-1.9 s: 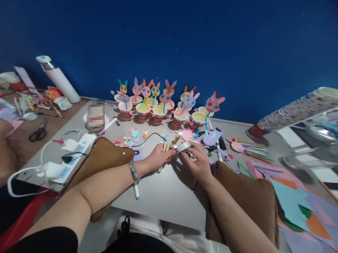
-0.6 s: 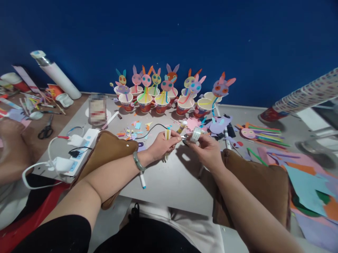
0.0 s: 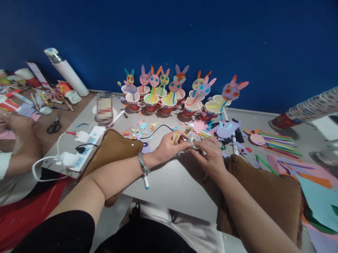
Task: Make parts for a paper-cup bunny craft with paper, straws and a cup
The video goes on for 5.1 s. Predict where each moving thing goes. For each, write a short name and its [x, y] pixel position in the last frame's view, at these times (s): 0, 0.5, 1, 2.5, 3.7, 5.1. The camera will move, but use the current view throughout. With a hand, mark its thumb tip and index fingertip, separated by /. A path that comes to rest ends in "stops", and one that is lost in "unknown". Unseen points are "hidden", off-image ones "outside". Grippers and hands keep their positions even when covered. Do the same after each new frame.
roll of clear tape: [194, 141] [195, 143] [195, 143] [194, 143] [194, 143] [198, 150]
left hand: [193, 144]/[187, 140] [190, 143]/[186, 144] [190, 143]/[186, 145] [188, 140]/[185, 143] [186, 142]/[183, 146] [187, 145]/[185, 146]
right hand: [189, 148]/[190, 146] [189, 149]/[191, 150] [189, 149]/[194, 151] [189, 148]/[192, 146] [190, 151]/[192, 148] [200, 142]/[197, 151]

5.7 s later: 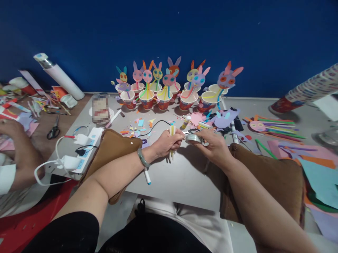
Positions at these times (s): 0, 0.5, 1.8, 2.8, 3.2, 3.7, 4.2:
bunch of yellow straws: [172, 141] [173, 141] [178, 143] [187, 140] stops
left hand: [185, 137]/[182, 137] [181, 139]/[181, 137] [189, 133]/[191, 135] [194, 141]/[193, 143] [194, 142]/[191, 146] [194, 142]/[192, 147] [189, 136]/[188, 147]
right hand: [192, 141]/[190, 139] [194, 148]/[186, 138] [197, 135]/[198, 136] [192, 137]/[196, 142] [192, 136]/[197, 142] [192, 135]/[196, 140] [189, 136]/[192, 142]

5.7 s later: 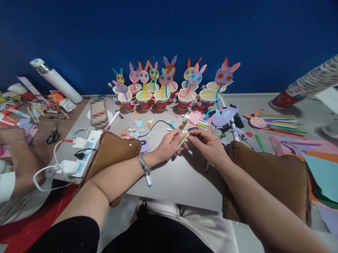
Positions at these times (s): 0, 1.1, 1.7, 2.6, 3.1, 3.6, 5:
bunch of yellow straws: [181, 142] [178, 140] [177, 144] [177, 150] [180, 143] [180, 142] [175, 150]
left hand: [185, 133]/[184, 138] [185, 131]/[182, 136] [185, 129]/[183, 136] [190, 139]/[192, 132] [188, 135]/[185, 138] [186, 131]/[182, 136] [187, 134]/[185, 136]

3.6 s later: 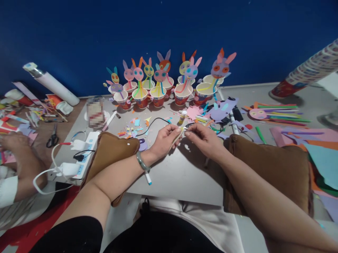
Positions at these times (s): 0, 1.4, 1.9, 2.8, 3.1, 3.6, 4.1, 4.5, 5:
bunch of yellow straws: [177, 138] [173, 147] [172, 145] [174, 141] [175, 144] [173, 147] [177, 144] stops
left hand: [183, 128]/[180, 132] [184, 130]/[183, 132] [183, 128]/[184, 129] [182, 127]/[182, 127] [185, 130]/[184, 126] [178, 139]/[183, 123] [182, 130]/[183, 130] [187, 132]/[184, 133] [186, 130]/[181, 132]
right hand: [186, 132]/[188, 134] [186, 135]/[184, 133] [186, 133]/[188, 134] [187, 132]/[188, 133] [186, 134]/[186, 132] [184, 135]/[179, 133] [186, 133]/[188, 133] [185, 133]/[187, 134] [183, 138]/[183, 132]

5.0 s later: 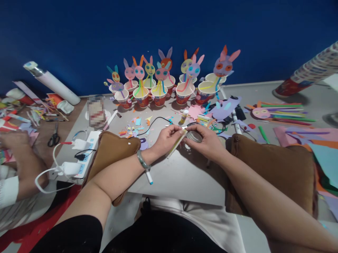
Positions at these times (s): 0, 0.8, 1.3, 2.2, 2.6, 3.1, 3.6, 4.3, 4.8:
roll of clear tape: [194, 136] [193, 138] [193, 138] [188, 138] [186, 137] [185, 136] [185, 135] [190, 139] [189, 138]
bunch of yellow straws: [176, 144] [172, 149] [172, 150] [171, 148] [171, 149] [171, 149] [172, 148] [178, 155] [179, 154]
black-handled scissors: [185, 126] [185, 126] [185, 126] [185, 126] [185, 126] [185, 126] [185, 126] [188, 127] [192, 129]
left hand: [187, 130]/[183, 132] [188, 132]/[183, 135] [190, 133]/[183, 136] [181, 130]/[179, 135] [184, 131]/[181, 133] [184, 132]/[181, 135] [185, 131]/[181, 134] [191, 139]/[184, 136] [191, 145]/[181, 134]
right hand: [184, 138]/[185, 132] [182, 140]/[187, 138] [183, 137]/[184, 140] [179, 138]/[183, 138] [179, 142]/[181, 136] [190, 139]/[188, 139] [189, 139]/[187, 137] [193, 130]/[193, 128] [203, 131]/[200, 128]

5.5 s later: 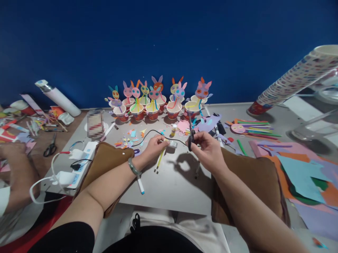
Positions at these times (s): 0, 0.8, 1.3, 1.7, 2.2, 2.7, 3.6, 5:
roll of clear tape: [173, 144] [159, 126] [163, 128] [168, 131] [168, 131] [162, 130] hidden hidden
bunch of yellow straws: [160, 158] [156, 145] [157, 146] [162, 148] [166, 150] [162, 146] hidden hidden
black-handled scissors: [191, 135] [171, 151] [169, 150] [169, 147] [170, 146] [183, 146] [181, 141] [172, 150]
left hand: [171, 142]/[166, 144] [154, 127]/[152, 130] [156, 128]/[156, 132] [160, 130]/[159, 134] [161, 132]/[161, 135] [157, 129]/[156, 132] unknown
right hand: [187, 141]/[192, 141] [168, 159]/[176, 164] [170, 156]/[175, 165] [170, 153]/[173, 162] [170, 152]/[173, 163] [179, 155]/[190, 154] [183, 147]/[188, 144] [170, 153]/[176, 164]

